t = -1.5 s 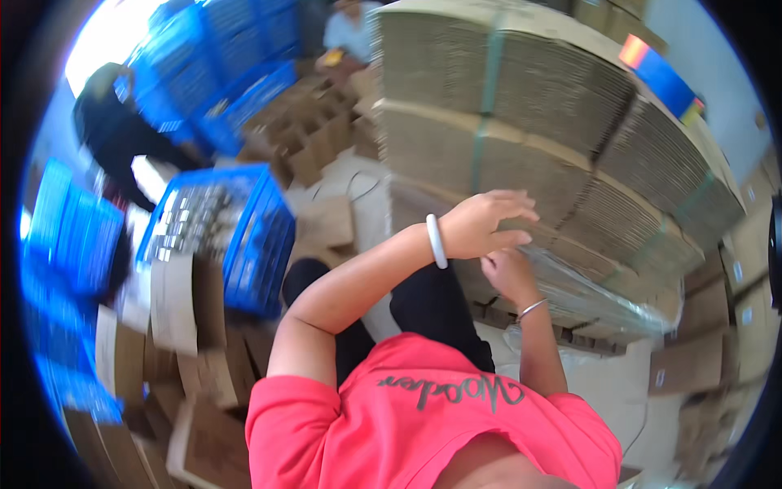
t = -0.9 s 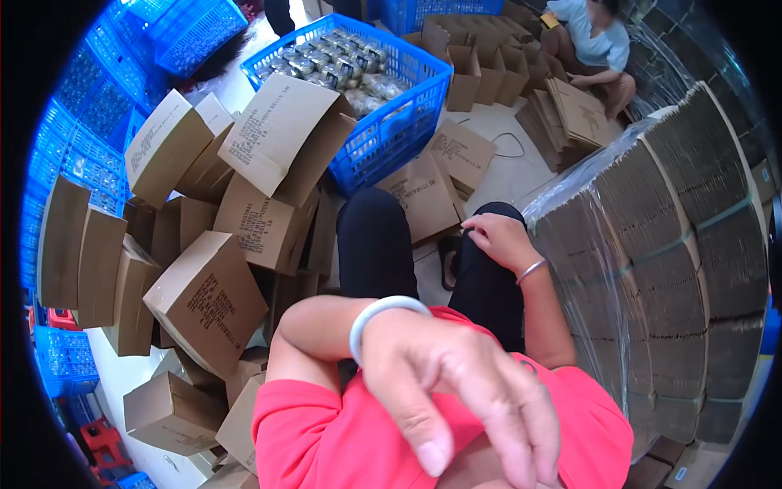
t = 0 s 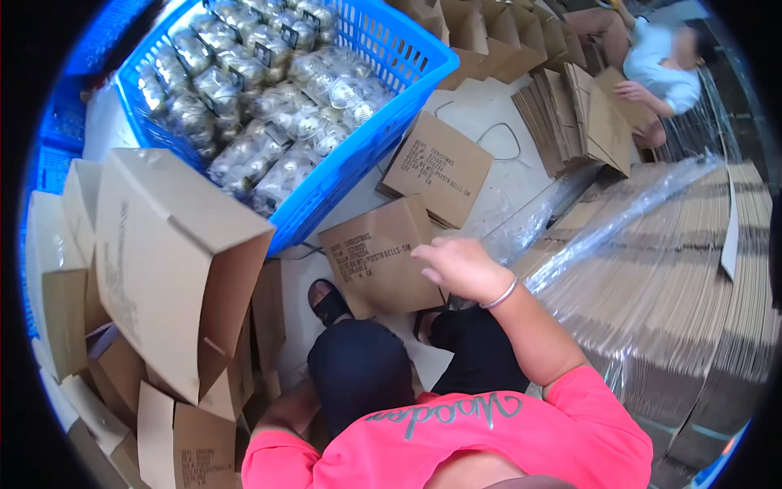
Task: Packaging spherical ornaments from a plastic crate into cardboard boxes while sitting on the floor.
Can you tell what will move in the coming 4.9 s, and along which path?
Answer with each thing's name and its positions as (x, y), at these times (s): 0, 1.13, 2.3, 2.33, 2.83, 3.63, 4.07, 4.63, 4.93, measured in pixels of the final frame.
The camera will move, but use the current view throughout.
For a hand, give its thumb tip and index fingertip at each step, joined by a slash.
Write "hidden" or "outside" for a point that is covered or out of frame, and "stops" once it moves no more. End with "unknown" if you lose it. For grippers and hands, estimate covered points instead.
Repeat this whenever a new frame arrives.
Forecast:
small brown cardboard box: (381, 257) (360, 180) (305, 291) (307, 301) (312, 343) outside (385, 382) (353, 335) (380, 366)
left hand: (353, 352)/(356, 349) (361, 397)/(361, 389) (315, 481)/(303, 469) (314, 484)/(300, 470) (355, 462)/(305, 485) (438, 416)/(400, 435) (361, 335)/(348, 321) (321, 355)/(287, 358) (178, 362)/(155, 350)
right hand: (427, 269)/(420, 256) (363, 147)/(347, 140) (313, 266)/(296, 230) (312, 275)/(291, 234) (295, 305)/(278, 261) (335, 356)/(299, 306) (363, 327)/(351, 302) (356, 292)/(349, 272) (276, 217)/(259, 193)

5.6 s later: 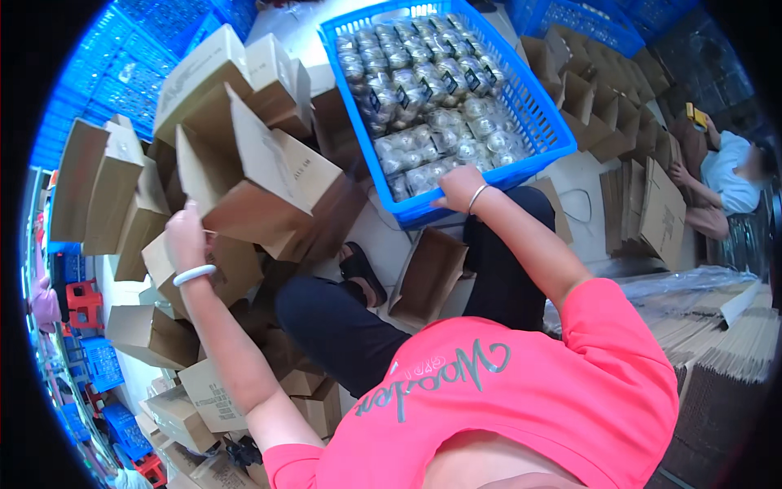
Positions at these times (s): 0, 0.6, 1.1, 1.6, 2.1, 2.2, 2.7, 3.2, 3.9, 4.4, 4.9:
open printed cardboard box: (238, 171) (241, 188) stops
pair of clear ornament packs: (479, 155) (484, 169) (509, 154) (424, 241) (438, 299) (435, 301) (413, 287) (426, 301) (421, 291) stops
clear pack of gold ornaments: (447, 126) (447, 126) (447, 126) (447, 126) (447, 126) (447, 126) (447, 126) (447, 126) (447, 126) (450, 136) (471, 131)
clear pack of gold ornaments: (485, 116) (485, 116) (485, 116) (485, 116) (485, 116) (485, 116) (485, 116) (485, 116) (485, 116) (485, 118) (523, 106)
left hand: (190, 203)/(198, 226) (471, 172)/(459, 179) (511, 148)/(493, 144) (441, 287)/(403, 240) (433, 314)/(416, 293) (426, 313)/(410, 291) (408, 298)/(395, 291) (415, 304)/(414, 302) (413, 282)/(417, 256) (453, 130)/(427, 128) (467, 130)/(434, 97)
right hand: (438, 201)/(452, 189) (488, 167)/(509, 136) (515, 146)/(517, 131) (435, 233)/(430, 182) (433, 276)/(435, 260) (429, 274)/(433, 259) (411, 264)/(411, 255) (412, 285)/(415, 259) (439, 144)/(443, 126) (474, 126)/(475, 100) (522, 116)/(523, 86)

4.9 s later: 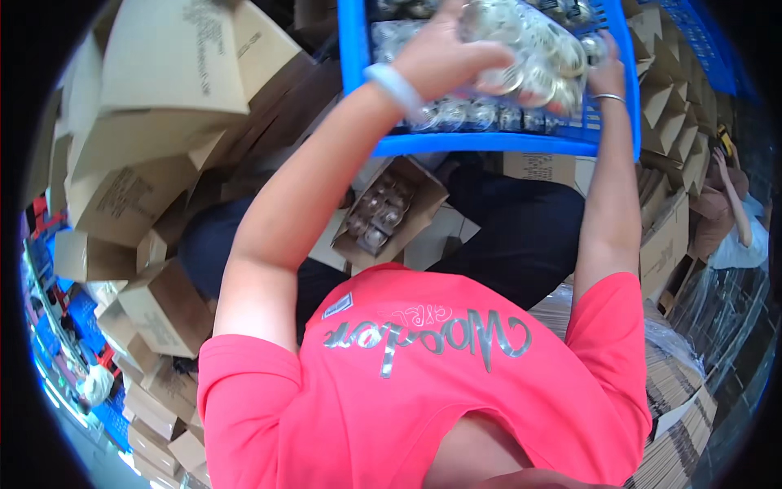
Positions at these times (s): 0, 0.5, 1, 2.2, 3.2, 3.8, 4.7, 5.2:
small brown cardboard box: (389, 214) (389, 214) (389, 214) (389, 214) (389, 214) (389, 214) (379, 220) (371, 239)
clear pack of gold ornaments: (519, 55) (379, 216) (392, 198) (390, 192) (385, 195) (392, 197) (391, 219) (391, 219)
clear pack of gold ornaments: (589, 51) (440, 198) (390, 199) (395, 177) (399, 178) (406, 178) (405, 174) (401, 188)
left hand: (518, 56)/outside (369, 225)/(336, 200) (390, 205)/(376, 186) (400, 218)/(420, 211) (398, 211)/(387, 181) (387, 206)/(368, 187) (379, 196)/(379, 177) (381, 216)/(375, 179)
right hand: (583, 62)/(602, 33) (502, 213)/(523, 128) (410, 198)/(405, 166) (412, 188)/(397, 156) (409, 185)/(397, 166) (419, 184)/(409, 146) (416, 178)/(420, 144) (418, 197)/(422, 157)

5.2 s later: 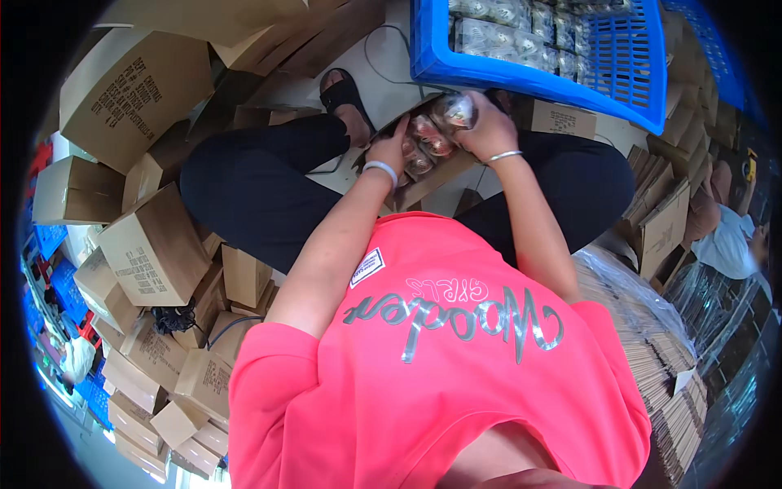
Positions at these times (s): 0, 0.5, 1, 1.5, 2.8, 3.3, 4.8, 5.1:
small brown cardboard box: (425, 156) (418, 164) (418, 164) (412, 148) (411, 161) (422, 151) (404, 126) (328, 206)
clear pack of gold ornaments: (413, 161) (405, 152) (399, 160) hidden (413, 140) stops
clear pack of gold ornaments: (445, 120) (574, 32) (468, 128) (426, 159) (389, 169) stops
left hand: (404, 156)/(402, 117) (410, 153)/(410, 113) (391, 169)/(397, 146) (396, 123)/(394, 123) (371, 144)/(365, 138) (367, 122)/(367, 124) (392, 86)/(389, 83) (268, 146)/(258, 136)
right hand: (459, 132)/(468, 94) (556, 51)/(605, 23) (506, 151)/(507, 86) (458, 177)/(454, 121) (468, 111)/(476, 102) (489, 113)/(488, 106) (605, 22)/(600, 16) (586, 6)/(582, 1)

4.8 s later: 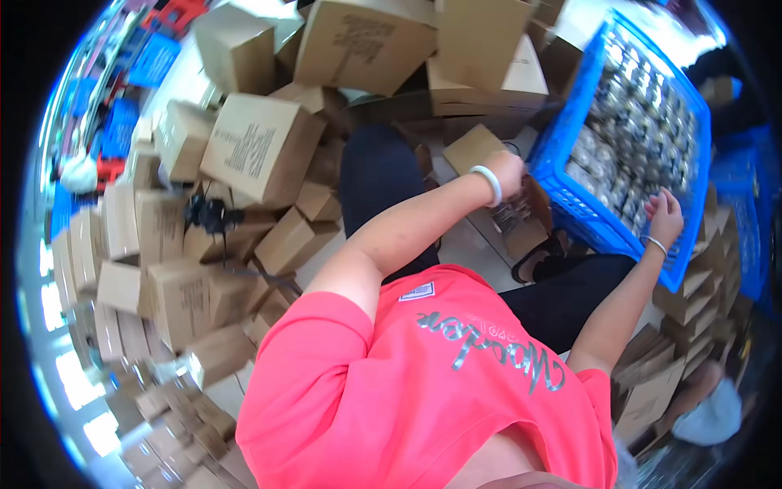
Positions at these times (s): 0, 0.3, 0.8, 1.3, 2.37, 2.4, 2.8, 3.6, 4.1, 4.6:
small brown cardboard box: (511, 205) (501, 182) (177, 330) (194, 372) (315, 301) stops
open printed cardboard box: (480, 39) (480, 39) (480, 39) (480, 39) (480, 39) (480, 39) (480, 39) (480, 39) outside (484, 77)
small brown cardboard box: (495, 88) (495, 88) (495, 88) (495, 88) (500, 79) (503, 82) (506, 74) (498, 108) (484, 137) (483, 182)
left hand: (512, 179)/(510, 176) (469, 142)/(455, 136) (87, 343)/(72, 317) (146, 419)/(144, 410) (231, 245)/(230, 236) (235, 207)/(233, 195) (445, 96)/(428, 71) (439, 105)/(412, 109) (425, 75)/(427, 84) (430, 199)/(426, 195)
right hand: (661, 193)/(660, 189) (653, 179)/(652, 175) (614, 132)/(614, 128) (591, 132)/(589, 129) (538, 106)/(557, 96) (537, 109)/(555, 99) (521, 115)/(532, 103) (505, 171)/(530, 154) (516, 202)/(528, 174) (536, 194)/(536, 188)

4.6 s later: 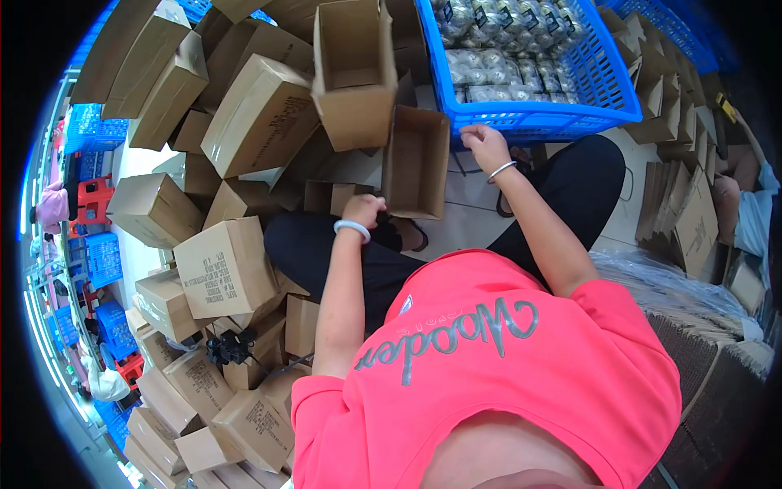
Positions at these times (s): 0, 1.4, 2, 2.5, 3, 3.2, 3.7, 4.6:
small brown cardboard box: (415, 163) (474, 176) (474, 176) (474, 176) (474, 176) (474, 176) (474, 176) (454, 159)
row of four ornament packs: (495, 18) (495, 18) (493, 20) (482, 24) (534, 33) (465, 145) (459, 208) (445, 166)
left hand: (384, 209)/(380, 208) (457, 169)/(459, 164) (477, 20)/(430, 18) (471, 10)/(435, 5) (516, 45)/outside (441, 212)/(365, 153) (435, 222)/(402, 192) (412, 190)/(407, 191)
right hand: (463, 138)/(460, 133) (548, 31)/(550, 29) (530, 26)/(543, 22) (524, 15)/(519, 25) (667, 76)/(639, 28) (575, 166)/(577, 119) (502, 203)/(512, 181) (505, 179)/(509, 175)

